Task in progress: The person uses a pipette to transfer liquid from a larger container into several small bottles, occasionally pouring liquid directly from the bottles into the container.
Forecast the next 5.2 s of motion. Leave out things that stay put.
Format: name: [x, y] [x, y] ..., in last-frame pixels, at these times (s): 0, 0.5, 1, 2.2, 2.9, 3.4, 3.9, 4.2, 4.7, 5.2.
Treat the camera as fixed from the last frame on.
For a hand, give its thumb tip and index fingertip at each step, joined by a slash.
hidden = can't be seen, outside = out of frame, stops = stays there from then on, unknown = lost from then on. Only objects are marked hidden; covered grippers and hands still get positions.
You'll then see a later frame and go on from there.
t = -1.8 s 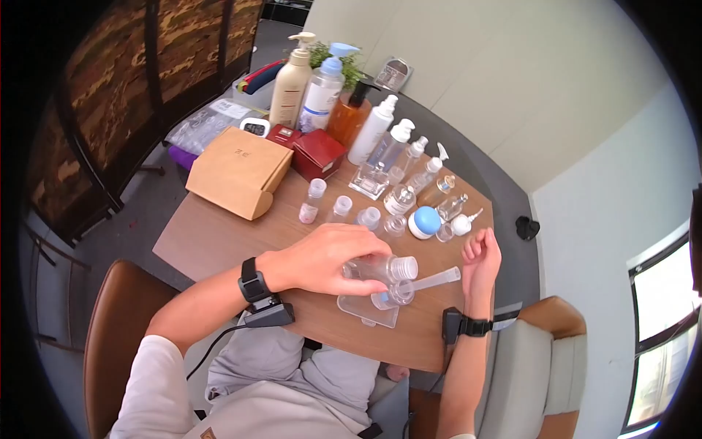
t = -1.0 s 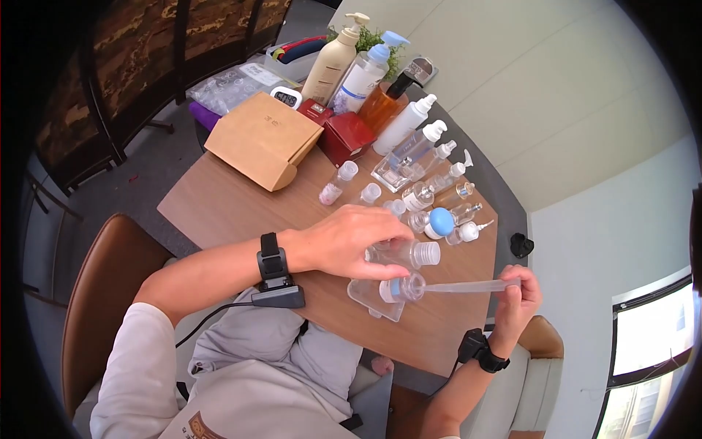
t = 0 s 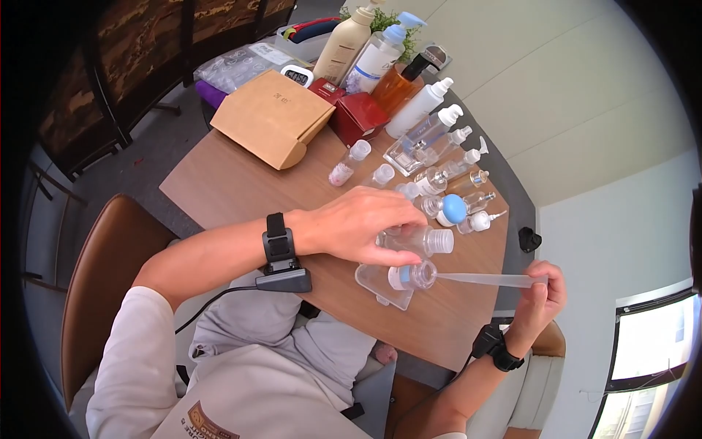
clear plastic bottle: [404, 238] [405, 238] [401, 239] [392, 229] [394, 229] [396, 231] [406, 244] stops
translucent screw cap: [441, 239] [441, 239] [438, 241] [406, 207] [409, 209] [411, 212] [422, 235] [424, 237] [426, 248] [432, 256]
translucent plastic pipette: [491, 280] [487, 276] [492, 267] [429, 258] [423, 261] [424, 262] [441, 271] stops
right hand: [534, 282]/[528, 273] [539, 273]/[529, 268] [543, 254]/[531, 253] [440, 268]/[435, 262] [441, 262]/[430, 264] [442, 262]/[430, 263] [454, 254]/[441, 251] [459, 252]/[447, 247] [465, 256]/[458, 258] [422, 262]/[447, 267]

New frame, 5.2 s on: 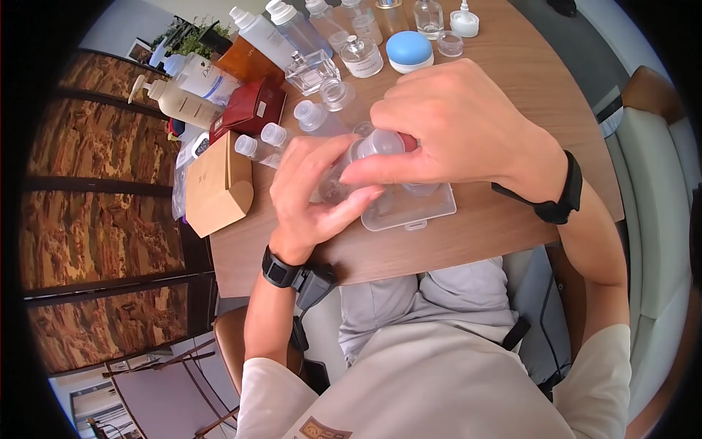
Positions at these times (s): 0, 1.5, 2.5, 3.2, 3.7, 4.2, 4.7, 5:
clear plastic bottle: [342, 176] [348, 169] [356, 160] [355, 158] [350, 150] stops
translucent screw cap: [384, 144] [377, 132] [443, 17] [472, 21] stops
left hand: [377, 185]/[352, 138] [373, 177]/[352, 133] [374, 176]/[353, 132] [362, 173]/[353, 128] [363, 169]/[362, 129] [356, 168]/[364, 129] [348, 168]/[365, 134] [346, 169]/[365, 135]
right hand: [370, 170]/[417, 136] [396, 151]/[377, 121] [446, 3]/[421, 17] [475, 3]/[480, 30] stops

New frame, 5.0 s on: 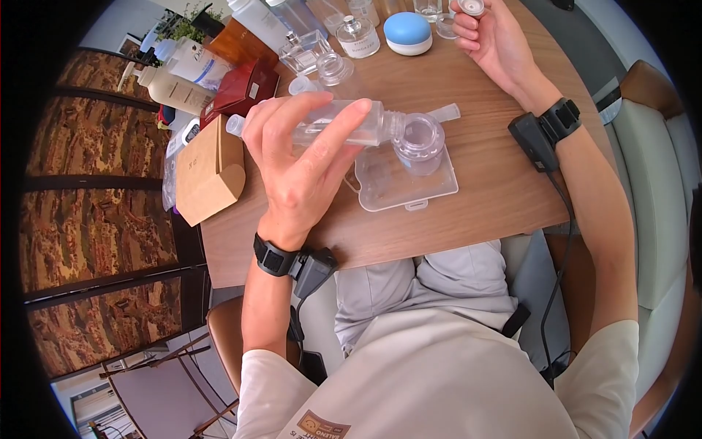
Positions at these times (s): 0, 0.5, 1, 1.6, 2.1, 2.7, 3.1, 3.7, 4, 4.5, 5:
clear plastic bottle: [344, 122] [344, 122] [345, 123] [344, 123] [344, 123] [344, 121] [347, 122] [358, 113] [361, 110] [383, 115] [384, 116]
left hand: [343, 147]/[366, 108] [342, 147]/[368, 111] [340, 147]/[368, 111] [342, 146]/[368, 112] [342, 147]/[367, 112] [341, 146]/[367, 109] [345, 144]/[377, 110] [352, 134]/[406, 109] [352, 135]/[402, 113] [366, 135]/[422, 111] [363, 139]/[421, 104]
right hand: outside/[477, 13] outside/[477, 12] outside/[475, 12] outside/[475, 12] outside/[471, 11] outside/[473, 9] outside/[475, 11] outside/[446, 9] stops

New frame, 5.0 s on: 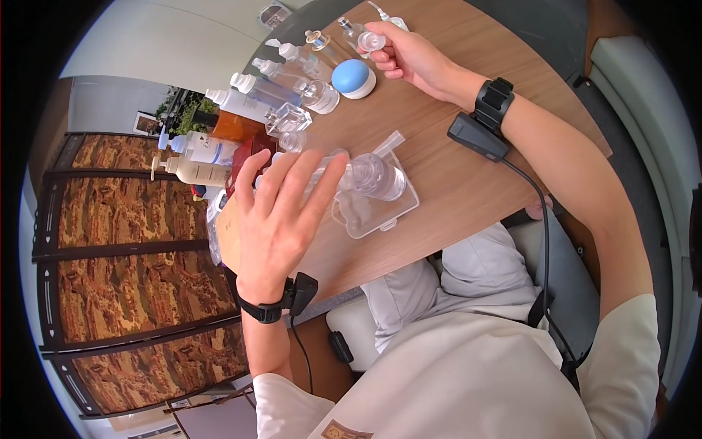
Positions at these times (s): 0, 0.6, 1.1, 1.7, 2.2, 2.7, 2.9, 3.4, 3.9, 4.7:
clear plastic bottle: [318, 175] [311, 175] [306, 170] [304, 165] [307, 164] [309, 163] [308, 164] [306, 164] [305, 165] [315, 182]
left hand: [314, 193]/[337, 158] [323, 190]/[330, 158] [306, 187]/[330, 153] [325, 184]/[351, 157] stops

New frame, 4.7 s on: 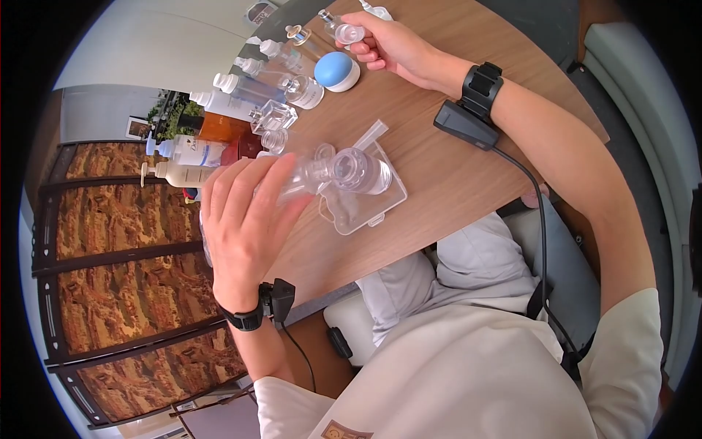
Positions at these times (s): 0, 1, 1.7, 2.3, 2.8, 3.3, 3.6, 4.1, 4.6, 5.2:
clear plastic bottle: [296, 180] [254, 214] [249, 218] [257, 220] [259, 219] [259, 220] [261, 220] [271, 218] [261, 217] [263, 229]
translucent screw cap: [350, 33] [263, 118] [223, 197] [252, 187] [260, 185] [266, 182] [257, 190] [269, 192] [254, 192] [264, 202]
left hand: [298, 195]/[289, 158] [287, 209]/[255, 182] [283, 209]/[246, 184] [289, 211]/[250, 186] [291, 209]/[253, 186] [291, 209]/[253, 186] [291, 210]/[253, 186] [300, 209]/[259, 184] [292, 208]/[256, 186] [294, 215]/[259, 197]
right hand: [344, 19]/[339, 48] [267, 104]/[268, 106] [247, 185]/[217, 182] [266, 175]/[253, 153] [277, 172]/[253, 160] [283, 171]/[262, 156] [273, 186]/[258, 166] [280, 183]/[264, 163] [277, 190]/[253, 172] [239, 159]/[228, 139]

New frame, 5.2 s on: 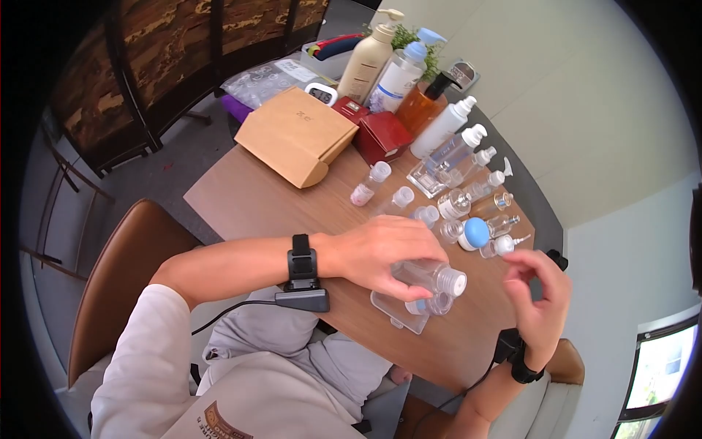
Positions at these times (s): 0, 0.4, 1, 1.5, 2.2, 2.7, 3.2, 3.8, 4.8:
clear plastic bottle: [419, 274] [410, 269] [381, 191] [354, 171] [357, 181] stops
translucent screw cap: [452, 282] [438, 273] [340, 163] [348, 139] [350, 152] stops
small bottle with pink label: [370, 184] [370, 184] [370, 184] [370, 184] [370, 184] [370, 184] [367, 191] [392, 264] [415, 302]
left hand: [422, 289]/[442, 262] [419, 289]/[434, 257] [384, 208]/[394, 158] [357, 165]/[376, 132] [361, 185]/[385, 145] [386, 193]/[401, 167] [384, 200]/[390, 180] [417, 284]/[441, 251] [424, 318]/[476, 251]
right hand: [499, 278]/[508, 263] [519, 255]/[507, 272] [511, 255]/[500, 265] [512, 255]/[499, 266] [510, 255]/[498, 267] [510, 255]/[498, 267] [509, 256]/[497, 267] [508, 255]/[498, 266] [439, 302]/[460, 291]

